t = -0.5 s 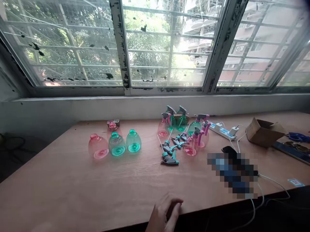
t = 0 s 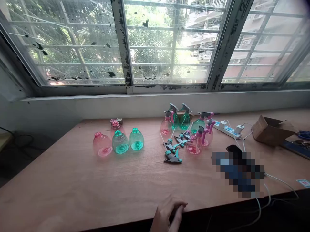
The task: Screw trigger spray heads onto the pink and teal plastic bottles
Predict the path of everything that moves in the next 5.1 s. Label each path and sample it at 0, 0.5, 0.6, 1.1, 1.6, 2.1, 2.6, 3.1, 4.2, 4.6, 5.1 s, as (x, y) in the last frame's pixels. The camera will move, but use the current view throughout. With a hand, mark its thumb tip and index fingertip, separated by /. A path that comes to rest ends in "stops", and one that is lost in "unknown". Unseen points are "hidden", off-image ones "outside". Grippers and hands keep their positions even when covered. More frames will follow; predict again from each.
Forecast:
teal plastic bottle: (137, 140) (137, 140) (137, 140) (150, 157) (148, 174) (140, 172) (141, 172) (135, 171) (152, 174) (154, 168) (153, 168)
teal and grey trigger spray head: (173, 159) (173, 159) (173, 159) (175, 167) (176, 172) (186, 169) (191, 169) (191, 171) (177, 176) stops
left hand: (183, 208)/(189, 209) (165, 181)/(164, 169) (150, 155)/(147, 146) (155, 154)/(152, 147) (157, 180)/(139, 167) (137, 174)/(130, 172) (138, 173)/(127, 172) (126, 173)/(126, 166) (144, 172)/(141, 165) (143, 173)/(140, 165) (153, 177)/(139, 165)

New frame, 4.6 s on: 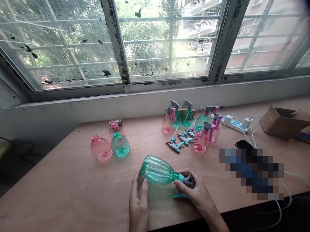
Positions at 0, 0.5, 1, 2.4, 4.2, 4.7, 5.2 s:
teal and grey trigger spray head: (186, 182) (185, 183) (185, 185) (191, 188) (183, 181) stops
left hand: (146, 177)/(142, 167) (157, 180)/(141, 167) (158, 179)/(141, 169) (158, 183)/(150, 172) (152, 179)/(139, 174) (155, 178)/(142, 171) (156, 177)/(143, 170)
right hand: (175, 180)/(175, 176) (174, 182)/(176, 181) (174, 184)/(175, 181) (182, 187)/(182, 181) (173, 179)/(173, 180) (173, 179)/(175, 179) (173, 177)/(175, 177)

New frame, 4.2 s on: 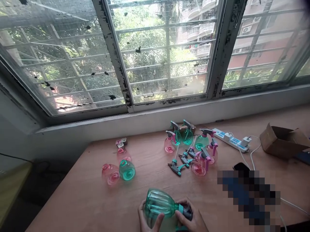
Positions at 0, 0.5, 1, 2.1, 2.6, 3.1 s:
left hand: (158, 210)/(147, 201) (160, 210)/(149, 199) (162, 209)/(150, 198) (159, 210)/(151, 197) (159, 208)/(151, 195) (161, 210)/(154, 194)

